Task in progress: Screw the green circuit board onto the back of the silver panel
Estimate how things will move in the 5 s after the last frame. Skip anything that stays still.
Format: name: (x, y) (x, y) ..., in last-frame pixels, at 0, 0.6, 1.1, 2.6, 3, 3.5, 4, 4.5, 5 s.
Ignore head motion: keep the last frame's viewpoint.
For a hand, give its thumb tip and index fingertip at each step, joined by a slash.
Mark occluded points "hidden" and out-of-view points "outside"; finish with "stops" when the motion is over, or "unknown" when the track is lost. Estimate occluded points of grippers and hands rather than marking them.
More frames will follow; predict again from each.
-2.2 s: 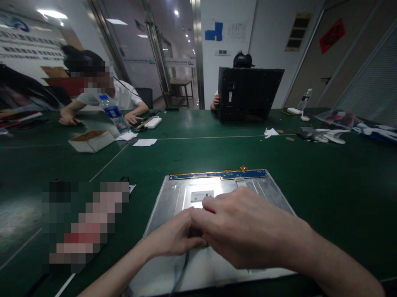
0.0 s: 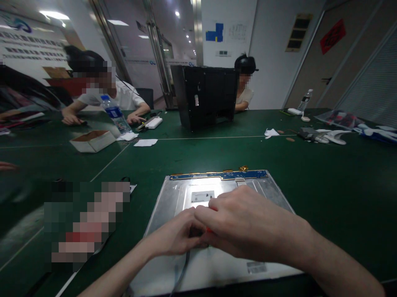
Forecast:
orange and black screwdriver: (209, 231) (208, 231) (207, 229) (206, 225) (207, 230) (207, 230) (212, 224) (230, 176) (246, 168)
left hand: (210, 243)/(203, 249) (204, 242)/(201, 249) (210, 244)/(203, 250) (205, 245)/(203, 248) (205, 244)/(205, 248) (204, 244)/(203, 250) (206, 246)/(210, 245) (197, 204)/(196, 208) (205, 199)/(207, 197)
right hand: (206, 235)/(206, 226) (207, 233)/(206, 226) (205, 235)/(207, 225) (205, 231)/(206, 225) (209, 235)/(208, 229) (208, 235)/(207, 228) (208, 231)/(213, 226) (233, 181)/(238, 173) (248, 168)/(243, 172)

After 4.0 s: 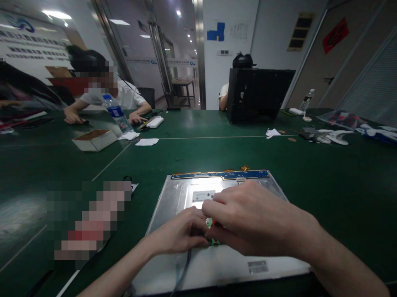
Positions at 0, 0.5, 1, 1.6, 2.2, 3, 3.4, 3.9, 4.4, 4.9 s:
orange and black screwdriver: (215, 223) (233, 175) (248, 168) (248, 171) (246, 172) (268, 164) (267, 171) (270, 182) stops
left hand: (208, 245)/(212, 244) (199, 204)/(198, 207) (207, 199)/(209, 197) (232, 199)/(234, 202) (244, 206)/(246, 210) (245, 208)/(247, 210) (245, 209)/(248, 208) stops
right hand: (211, 230)/(216, 225) (236, 180)/(241, 173) (251, 167)/(245, 172) (251, 173)/(247, 177) (250, 174)/(246, 176) (268, 165)/(273, 158) (269, 165)/(272, 162) (268, 185)/(272, 167) stops

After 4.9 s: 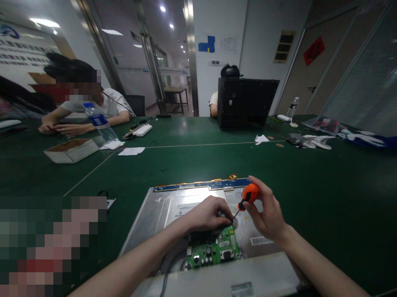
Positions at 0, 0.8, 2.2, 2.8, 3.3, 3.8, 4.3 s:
right hand: (247, 203)/(250, 177) (241, 209)/(245, 186) stops

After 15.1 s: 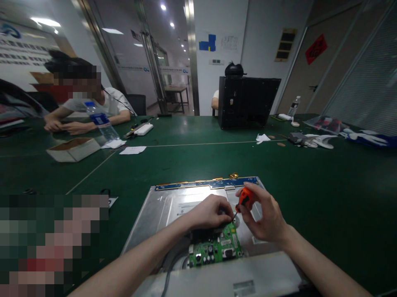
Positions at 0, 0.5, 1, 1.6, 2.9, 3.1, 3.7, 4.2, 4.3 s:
orange and black screwdriver: (244, 201) (244, 202) (243, 203) (243, 202) (242, 201) (242, 200) (240, 195) (235, 197) (237, 198)
right hand: (243, 207)/(244, 185) (242, 207)/(243, 185) (240, 207)/(242, 189) (241, 208)/(242, 189) (241, 206)/(242, 187) (245, 206)/(243, 185) (233, 199)/(237, 188) (221, 196)/(236, 199) (228, 198)/(235, 198)

